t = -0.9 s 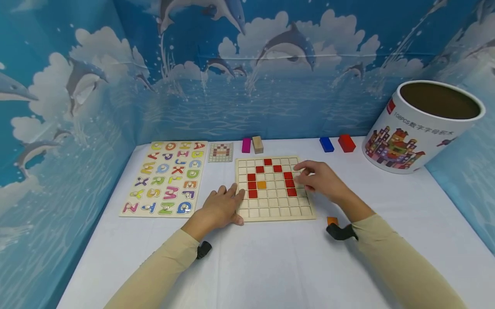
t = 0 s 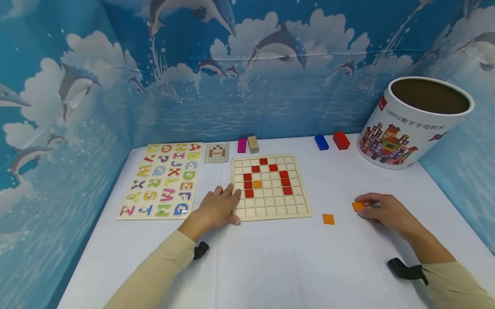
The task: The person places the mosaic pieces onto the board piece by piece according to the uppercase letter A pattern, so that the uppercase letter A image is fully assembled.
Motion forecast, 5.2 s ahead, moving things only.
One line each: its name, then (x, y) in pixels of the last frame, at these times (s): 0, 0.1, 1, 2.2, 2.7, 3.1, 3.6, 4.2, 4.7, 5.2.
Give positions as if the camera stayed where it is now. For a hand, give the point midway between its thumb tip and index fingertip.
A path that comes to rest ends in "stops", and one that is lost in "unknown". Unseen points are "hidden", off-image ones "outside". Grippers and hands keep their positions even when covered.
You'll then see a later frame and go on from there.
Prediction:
orange square mosaic tile: (358, 206) (358, 206) (301, 170) (267, 184) stops
orange square mosaic tile: (329, 219) (329, 219) (329, 219) (329, 219) (329, 219) (329, 219) (327, 221) (332, 176) (292, 169) (277, 182)
right hand: (363, 206) (362, 207) (309, 169) (293, 176) (339, 207) (334, 217) (334, 223) (336, 175) (300, 169) (284, 183)

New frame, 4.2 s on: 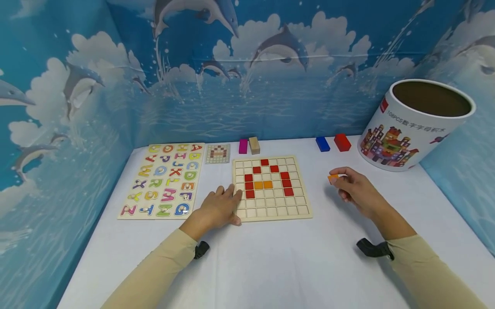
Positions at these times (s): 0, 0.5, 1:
orange square mosaic tile: (333, 177) (293, 170) (278, 183)
right hand: (337, 176) (301, 170) (285, 184)

